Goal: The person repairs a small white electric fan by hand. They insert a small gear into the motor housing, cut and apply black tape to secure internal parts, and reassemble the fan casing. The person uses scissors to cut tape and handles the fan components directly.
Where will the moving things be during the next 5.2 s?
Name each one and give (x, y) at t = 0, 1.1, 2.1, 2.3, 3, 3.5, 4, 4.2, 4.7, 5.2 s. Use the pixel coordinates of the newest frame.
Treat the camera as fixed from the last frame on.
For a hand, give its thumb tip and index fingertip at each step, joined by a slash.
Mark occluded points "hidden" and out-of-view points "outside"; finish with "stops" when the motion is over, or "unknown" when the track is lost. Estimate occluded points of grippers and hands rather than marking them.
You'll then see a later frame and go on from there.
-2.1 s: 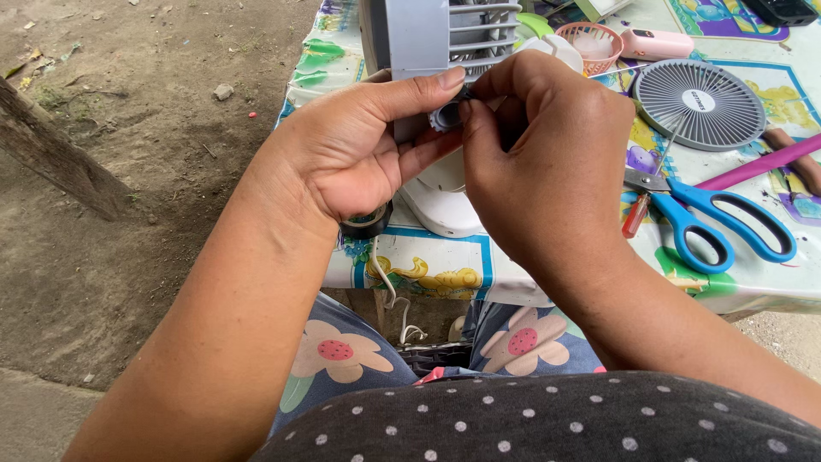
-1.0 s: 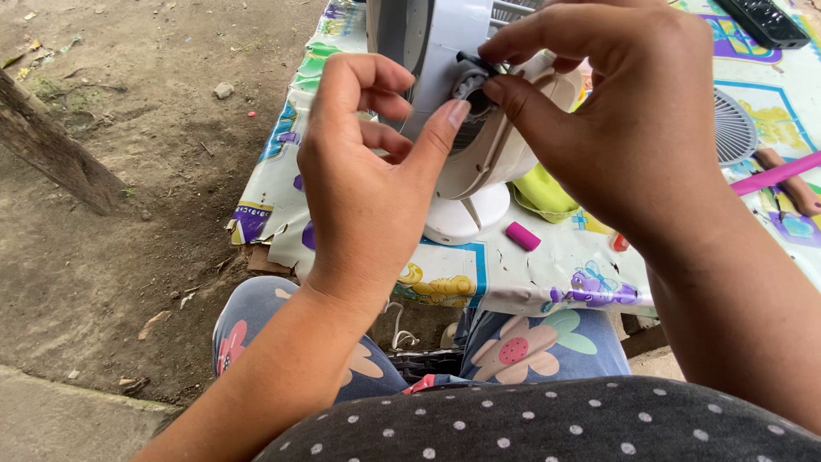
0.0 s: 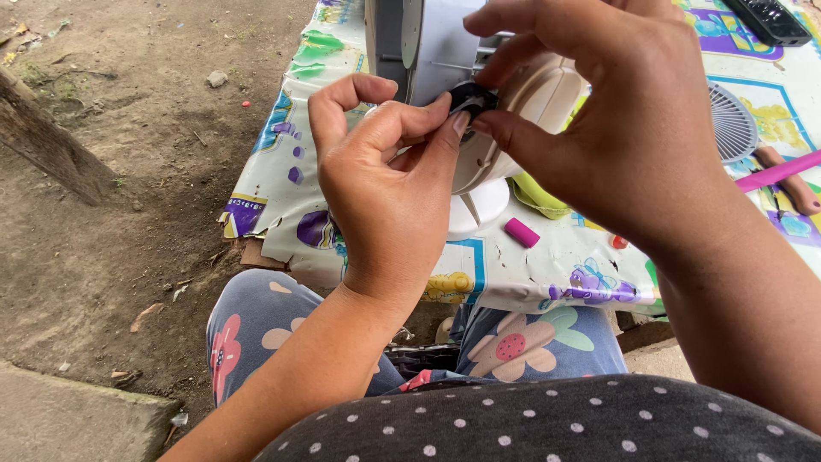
small white and grey electric fan: (468, 83) (445, 86) (460, 111) (460, 110) (470, 106) (467, 105) (469, 106) (467, 108) (471, 114) (468, 92)
piece of black tape: (472, 95) (437, 3) (443, 12) (450, 14) (444, 6) (456, 19) (461, 23) (458, 31) (462, 57) (549, 32)
left hand: (458, 117)/(447, 115) (407, 23)/(394, 28) (428, 42)/(411, 42) (435, 40)/(416, 42) (433, 40)/(414, 34) (438, 36)/(415, 40) (440, 44)/(438, 25) (439, 52)/(439, 29) (435, 71)/(436, 53) (415, 48)/(412, 32)
right hand: (499, 115)/(491, 65) (456, 103)/(458, 22) (470, 37)/(483, 56) (445, 11)/(481, 34) (496, 28)/(510, 12) (491, 48)/(496, 34) (484, 50)/(489, 34) (485, 49)/(487, 40) (497, 56)/(489, 61) (579, 17)/(570, 36)

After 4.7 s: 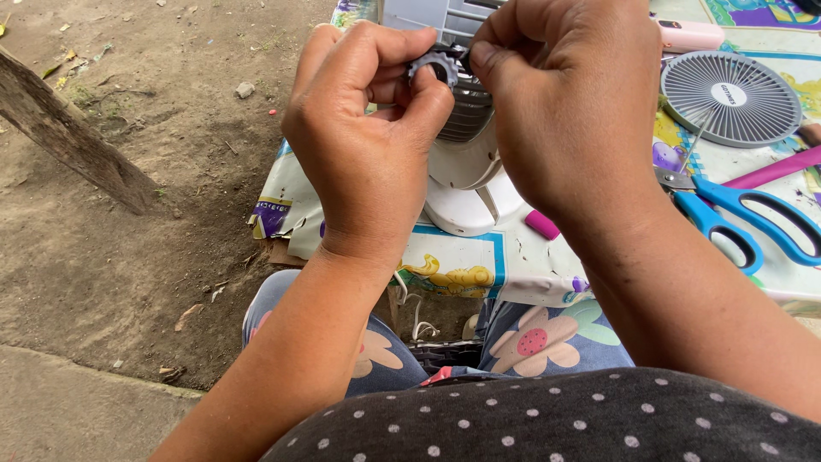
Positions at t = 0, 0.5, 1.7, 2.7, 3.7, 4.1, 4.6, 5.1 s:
small white and grey electric fan: (464, 109) (460, 87) (459, 101) (475, 105) (463, 104) (452, 107) stops
piece of black tape: (452, 51) (541, 19) (448, 31) (504, 49) (444, 53) stops
left hand: (427, 68)/(424, 49) (404, 46)/(398, 30) (438, 52)/(416, 46) (466, 89)/(461, 47) (444, 90)/(435, 49) (444, 89)/(434, 33) (443, 88)/(433, 35) (437, 86)/(434, 37)
right hand: (487, 48)/(480, 53) (572, 0)/(563, 21) (509, 91)/(500, 87) (527, 40)/(512, 30) (519, 57)/(532, 24) (487, 81)/(486, 69) (497, 86)/(481, 70) (488, 97)/(475, 83)

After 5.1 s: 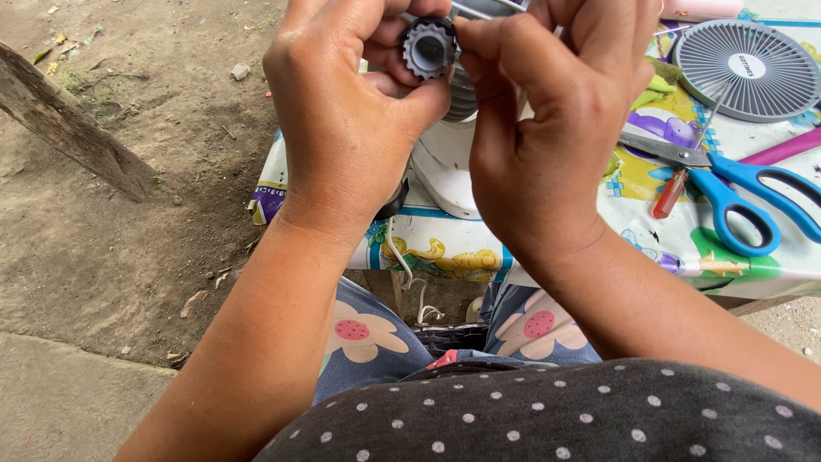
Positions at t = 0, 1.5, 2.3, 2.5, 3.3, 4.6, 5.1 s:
small white and grey electric fan: (459, 87) (452, 91) (458, 83) (471, 76) (467, 80) stops
piece of black tape: (443, 23) (440, 47) (452, 53) (449, 56) (442, 60) (433, 51) (428, 40)
left hand: (438, 65)/(433, 9) (439, 64)/(432, 34) (446, 68)/(439, 43) (446, 69)/(437, 46) (442, 77)/(433, 47) (435, 72)/(419, 38) (433, 78)/(416, 23)
right hand: (494, 76)/(480, 60) (471, 76)/(484, 61) (472, 93)/(461, 52) (465, 111)/(449, 54) (458, 145)/(460, 49) (479, 133)/(470, 58) (490, 115)/(469, 54)

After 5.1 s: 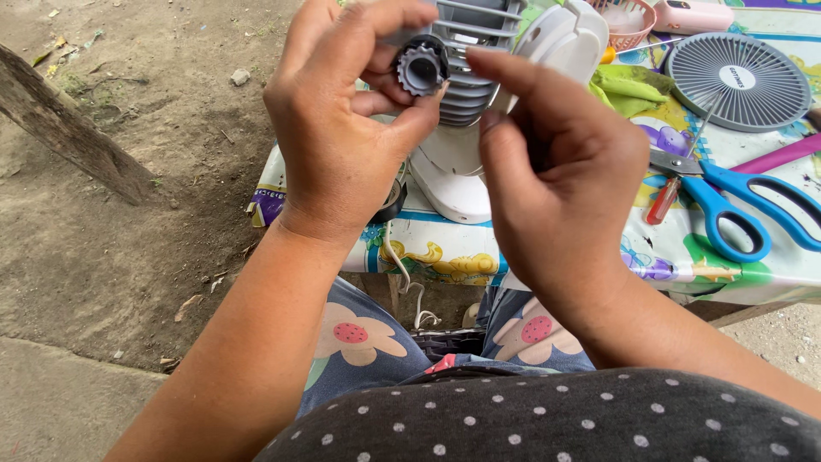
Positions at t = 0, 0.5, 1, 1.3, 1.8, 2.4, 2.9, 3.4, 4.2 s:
small white and grey electric fan: (468, 87) (476, 66) (481, 66) (459, 90) (453, 96) (456, 92) (475, 82) (476, 91) (476, 91)
piece of black tape: (434, 46) (439, 42) (441, 35) (437, 38) (448, 44) (451, 43) (465, 46) hidden hidden
left hand: (437, 83)/(423, 29) (440, 69)/(409, 49) (440, 69)/(422, 14) (440, 72)/(419, 28) (453, 65)/(430, 33) (456, 73)/(431, 35) (459, 90)/(438, 48) (394, 94)/(351, 48) (389, 222)/(375, 200)
right hand: (493, 119)/(474, 60) (461, 136)/(448, 75) (476, 136)/(463, 83) (484, 85)/(472, 70) (463, 39)/(474, 59) (466, 62)/(468, 74) (505, 59)/(489, 73) (588, 42)/(556, 56) (441, 205)/(435, 184)

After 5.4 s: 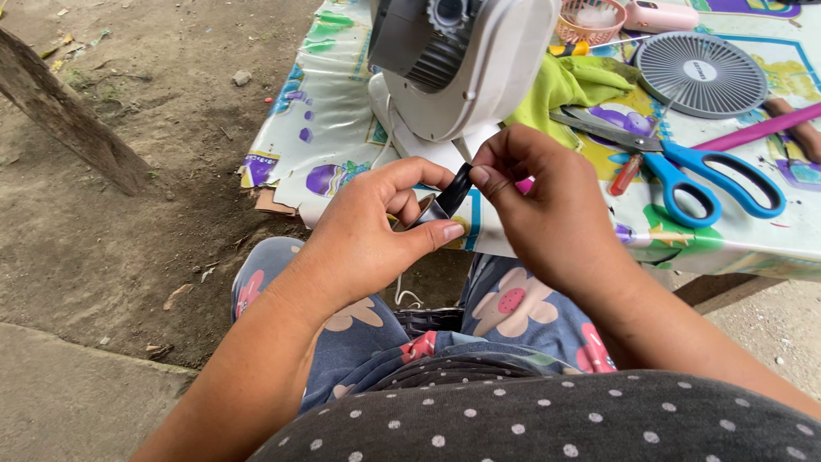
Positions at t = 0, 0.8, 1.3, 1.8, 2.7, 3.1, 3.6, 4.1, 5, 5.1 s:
roll of black tape: (436, 214) (401, 202) (390, 199) (397, 196) (411, 203) (408, 209) (405, 219) (363, 165) hidden hidden
blue-handled scissors: (673, 162) (679, 166) (760, 179) (601, 218) (605, 225) (605, 222) (598, 222) (737, 185) hidden hidden
piece of black tape: hidden hidden hidden hidden hidden hidden (445, 149) (379, 70) (451, 110) (450, 111)
left hand: (457, 236)/(455, 196) (399, 164)/(406, 147) (402, 172)/(404, 153) (416, 174)/(414, 144) (436, 184)/(439, 153) (433, 188)/(435, 148) (432, 202)/(447, 158) (383, 166)/(374, 88) (441, 127)/(434, 110) (445, 130)/(435, 114)
right hand: (475, 168)/(484, 165) (692, 197)/(712, 146) (731, 293)/(685, 238) (681, 267)/(623, 217) (682, 255)/(634, 221) (687, 256)/(627, 213) (685, 256)/(621, 216) (699, 232)/(675, 198) (488, 113)/(496, 105) (460, 111)/(477, 108)

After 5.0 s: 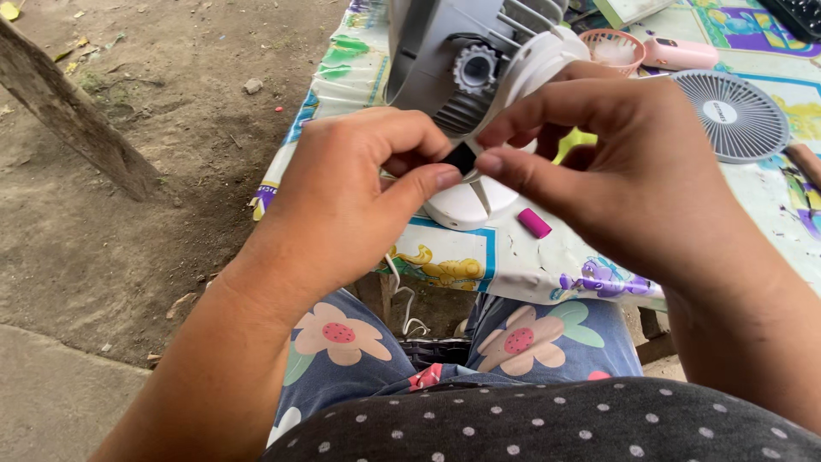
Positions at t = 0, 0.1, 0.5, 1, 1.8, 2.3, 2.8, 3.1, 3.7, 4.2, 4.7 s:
small white and grey electric fan: (481, 80) (481, 80) (456, 85) (438, 72) (434, 61) (426, 63) (425, 67) (428, 69) (434, 70) stops
piece of black tape: (460, 159) (460, 162) (497, 8) (465, 4) (457, 47) (463, 51) (464, 56) (467, 59) (466, 60) (452, 68) (458, 70)
left hand: (450, 178)/(443, 159) (454, 182)/(444, 164) (410, 91)/(441, 118) (427, 64)/(460, 82) (454, 74)/(475, 86) (437, 67)/(458, 75) (452, 71)/(467, 80) (452, 71)/(469, 82) (443, 74)/(464, 91) (437, 72)/(449, 101) (449, 76)/(462, 96)
right hand: (500, 164)/(508, 154) (471, 165)/(488, 160) (518, 66)/(524, 31) (521, 75)/(478, 14) (463, 14)/(466, 18) (473, 28)/(476, 25) (463, 24)/(466, 26) (484, 22)/(480, 29) (484, 27)/(479, 27) (482, 52)/(475, 47) (465, 62)/(456, 48)

